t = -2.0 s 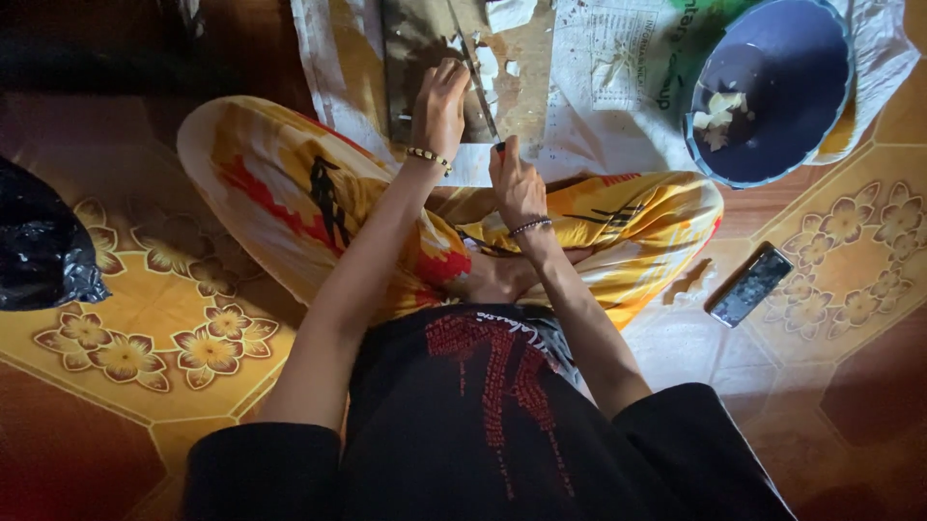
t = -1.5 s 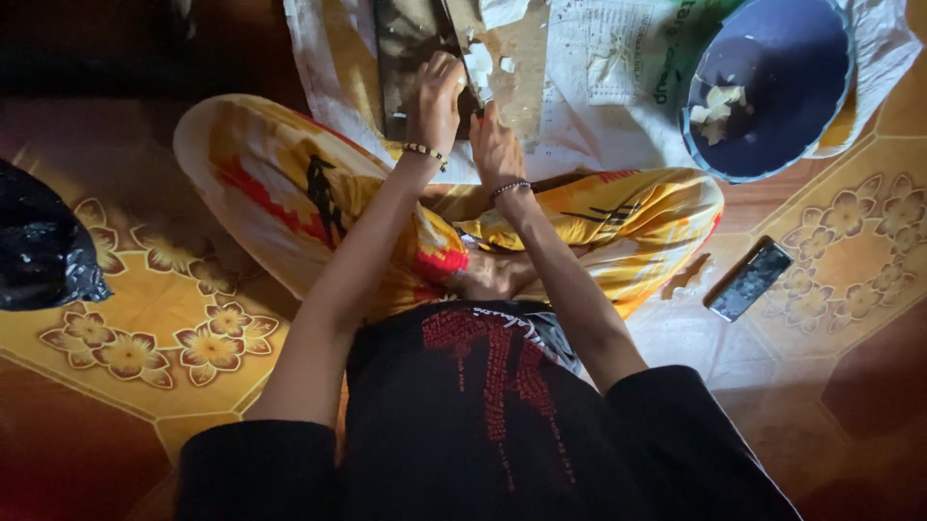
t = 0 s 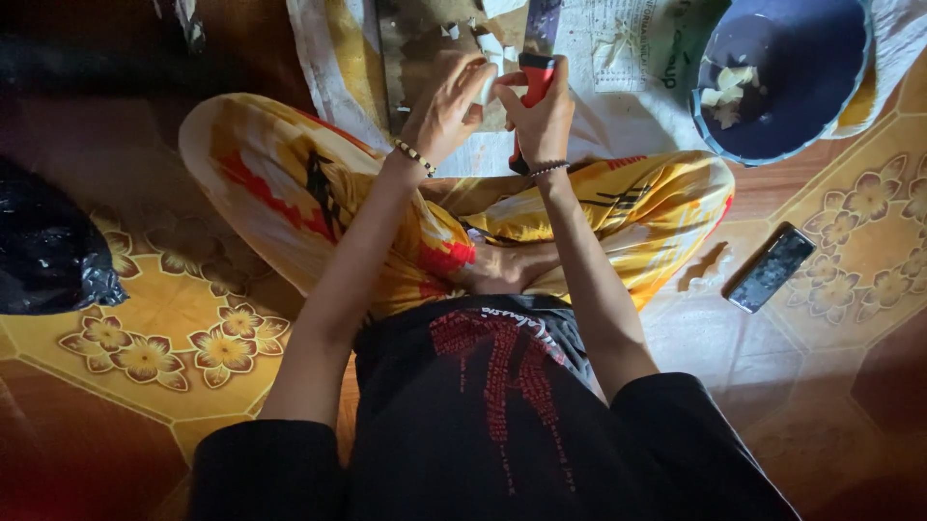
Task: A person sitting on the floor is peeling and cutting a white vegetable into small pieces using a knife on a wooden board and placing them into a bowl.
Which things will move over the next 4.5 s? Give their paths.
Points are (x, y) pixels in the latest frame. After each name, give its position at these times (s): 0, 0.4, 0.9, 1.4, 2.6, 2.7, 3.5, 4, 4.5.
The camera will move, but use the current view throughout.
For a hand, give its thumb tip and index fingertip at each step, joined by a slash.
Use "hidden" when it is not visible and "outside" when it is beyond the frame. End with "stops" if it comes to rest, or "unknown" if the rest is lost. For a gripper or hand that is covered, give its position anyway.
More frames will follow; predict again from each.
knife with red and black handle: (539, 55) (532, 45) (496, 6) (538, 22) (545, 72) (525, 73) (471, 68) (491, 53) (462, 63)
white vegetable chunk: (485, 82) (485, 89) (485, 92) (486, 94) (458, 29) (459, 45) stops
left hand: (471, 101)/(495, 64) (481, 107)/(495, 65) (482, 110)/(487, 75) (485, 121)/(487, 78) (454, 57)/(450, 8) (445, 69)/(456, 30) (447, 55)/(445, 26) (435, 39)/(443, 47) (446, 65)/(450, 29)
right hand: (497, 88)/(530, 70) (501, 92)/(530, 68) (502, 90)/(520, 83) (524, 99)/(544, 84) (534, 129)/(539, 122) (519, 131)/(523, 120) (476, 118)/(490, 106) (488, 98)/(496, 96) (466, 114)/(479, 93)

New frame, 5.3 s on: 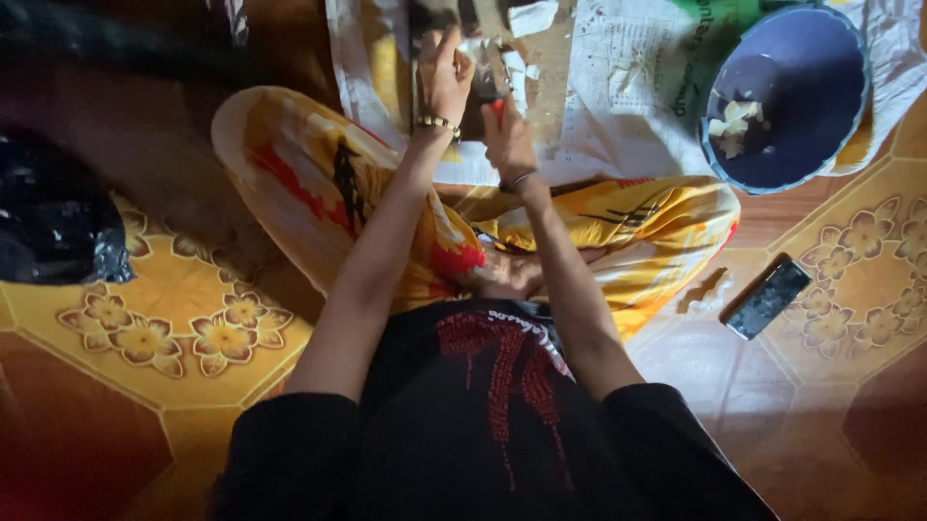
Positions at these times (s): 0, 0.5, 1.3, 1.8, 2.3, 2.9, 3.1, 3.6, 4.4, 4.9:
knife with red and black handle: (485, 72) (479, 71) (498, 73) (542, 69) (554, 88) (500, 98) (491, 92) (505, 91) (481, 82) (546, 94)
left hand: (464, 60)/(463, 24) (461, 62)/(452, 50) (451, 62)/(446, 57) (467, 75)/(469, 57) (470, 71)/(484, 47) (476, 75)/(485, 65) (472, 81)/(481, 72) (473, 75)/(474, 72) (474, 74)/(476, 71) (455, 56)/(462, 51)
right hand: (484, 107)/(498, 97) (485, 108)/(507, 87) (498, 110)/(512, 99) (507, 101)/(529, 95) (544, 128)/(541, 134) (511, 149)/(531, 128) (505, 135)/(521, 116) (512, 136)/(534, 113) (487, 119)/(507, 103) (541, 143)/(546, 146)

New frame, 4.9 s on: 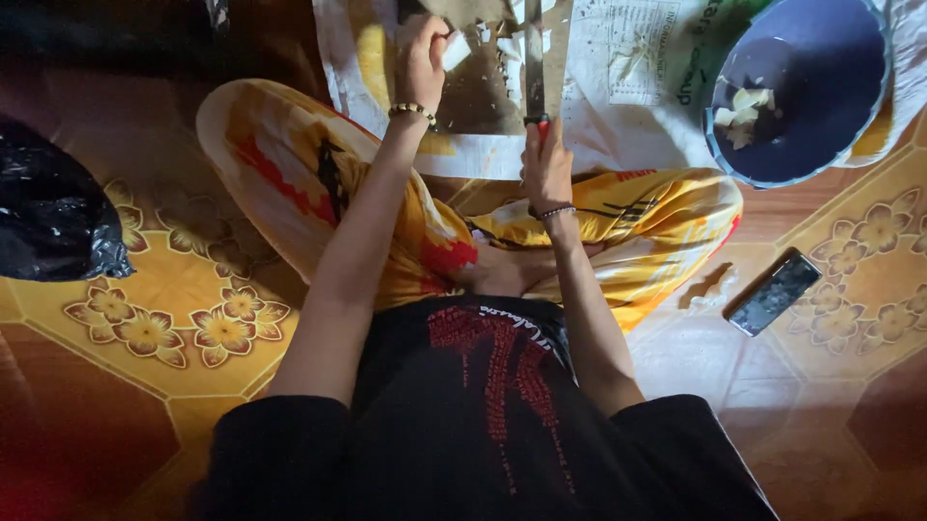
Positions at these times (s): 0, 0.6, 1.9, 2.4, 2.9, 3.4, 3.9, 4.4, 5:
knife with red and black handle: (535, 80) (472, 88) (456, 54) (537, 68) (549, 91) (530, 94) (493, 99) (489, 88) (495, 78)
white vegetable chunk: (455, 51) (441, 38) (431, 27) (479, 24) (530, 49) (471, 49) stops
left hand: (439, 42)/(446, 36) (438, 47)/(446, 24) (428, 32)/(431, 14) (475, 43)/(468, 3) (529, 75)/(520, 33) (461, 62)/(473, 36) stops
right hand: (530, 131)/(535, 134) (489, 135)/(506, 112) (463, 96)/(480, 68) (530, 108)/(519, 115) (541, 140)/(530, 146) (526, 143)/(531, 148) (502, 152)/(526, 129) (497, 136)/(513, 119) (496, 122)/(521, 96)

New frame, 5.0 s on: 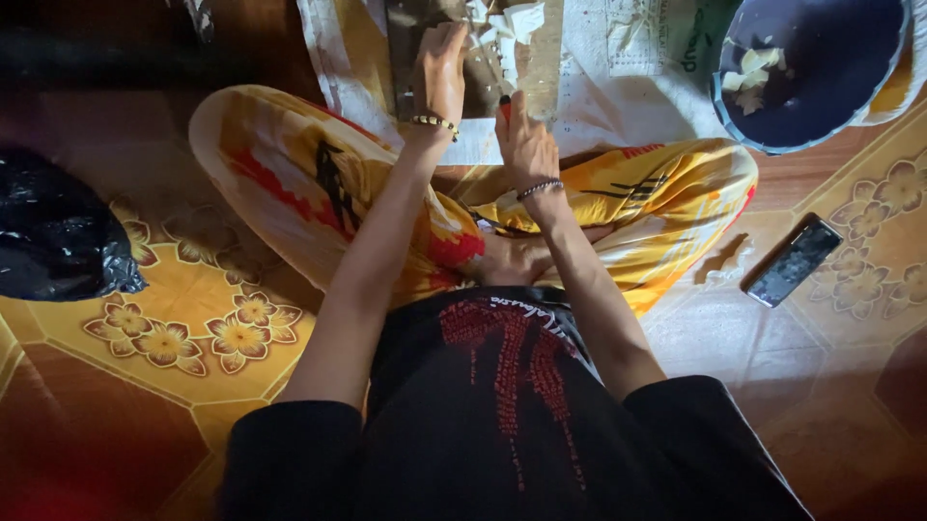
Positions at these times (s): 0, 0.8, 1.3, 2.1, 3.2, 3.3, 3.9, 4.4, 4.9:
knife with red and black handle: (495, 69) (481, 62) (509, 74) (528, 85) stops
white vegetable chunk: (465, 39) (463, 53) (465, 46) (482, 36) (490, 32) (488, 31) (498, 35) (465, 57) (484, 46)
left hand: (460, 55)/(469, 26) (458, 59)/(463, 45) (460, 49)/(461, 32) (480, 46)/(477, 12) (467, 37)/(491, 14) (462, 32)/(489, 9) (470, 42)/(487, 26) (468, 37)/(465, 42) (461, 35)/(470, 27)
right hand: (498, 115)/(523, 86) (486, 102)/(506, 78) (510, 111)/(520, 110) (528, 132)/(523, 135) stops

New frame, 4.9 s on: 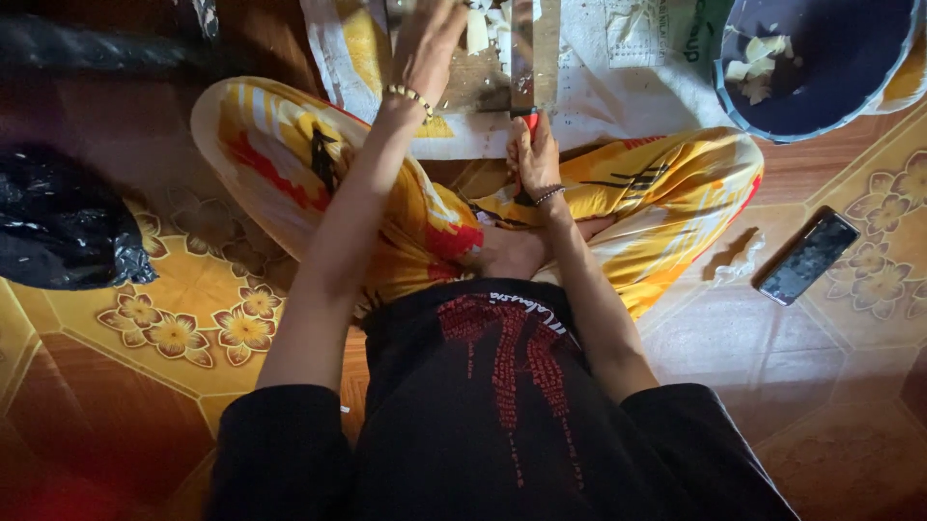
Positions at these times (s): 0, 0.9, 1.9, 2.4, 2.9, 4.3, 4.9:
knife with red and black handle: (523, 75) (488, 77) (502, 63) (541, 106) (515, 81) (623, 84) (583, 77)
white vegetable chunk: (475, 30) (461, 39) (465, 42) outside (785, 16) (815, 51) (815, 51)
white vegetable chunk: hidden hidden hidden hidden hidden outside (484, 39)
left hand: (452, 20)/(460, 11) (453, 49)/(461, 40) (450, 63)/(467, 32) (631, 1)/outside (767, 13)/(780, 4) (531, 6)/outside (467, 35)/(471, 29)
right hand: (520, 124)/(520, 119) (500, 128)/(517, 119) (503, 114)/(508, 115) (543, 147)/(534, 145) (562, 139)/(555, 133) (599, 134)/(576, 135) (572, 128)/(559, 135)

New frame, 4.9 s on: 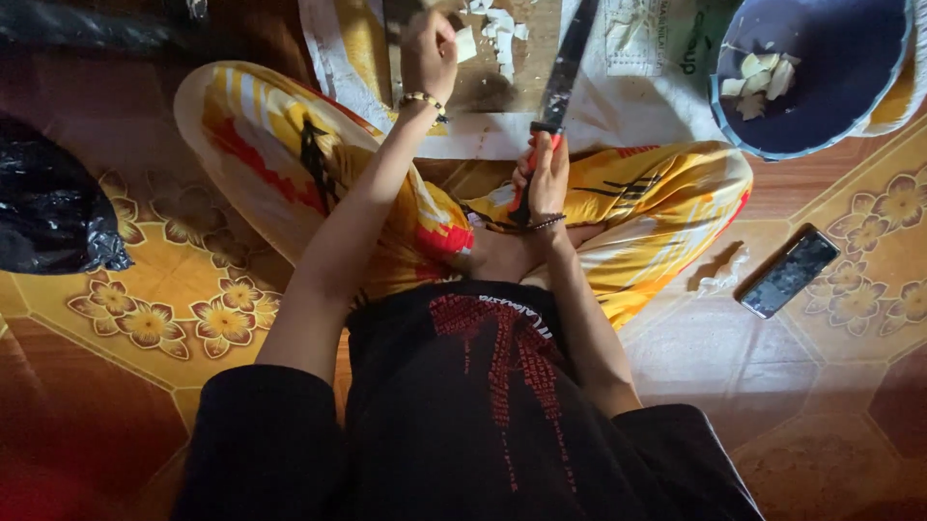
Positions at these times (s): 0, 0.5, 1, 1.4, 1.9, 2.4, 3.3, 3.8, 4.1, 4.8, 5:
knife with red and black handle: (559, 87) (481, 81) (475, 77) (472, 65) (473, 67) (466, 64) (470, 70) (469, 65) (474, 62) (470, 61) (469, 68)
left hand: (447, 39)/(451, 33) (447, 52)/(453, 18) (447, 55)/(456, 21) (446, 51)/(456, 28) (449, 53)/(453, 19) (439, 54)/(449, 33) (446, 56)/(454, 39) stops
right hand: (547, 136)/(535, 143) (489, 140)/(511, 119) (482, 133)/(498, 123) (477, 105)/(494, 97) (479, 119)/(496, 106) (474, 114)/(496, 90) (480, 122)/(501, 102) (477, 121)/(497, 99) (483, 113)/(504, 90) (482, 111)/(498, 95) (481, 121)/(496, 108)

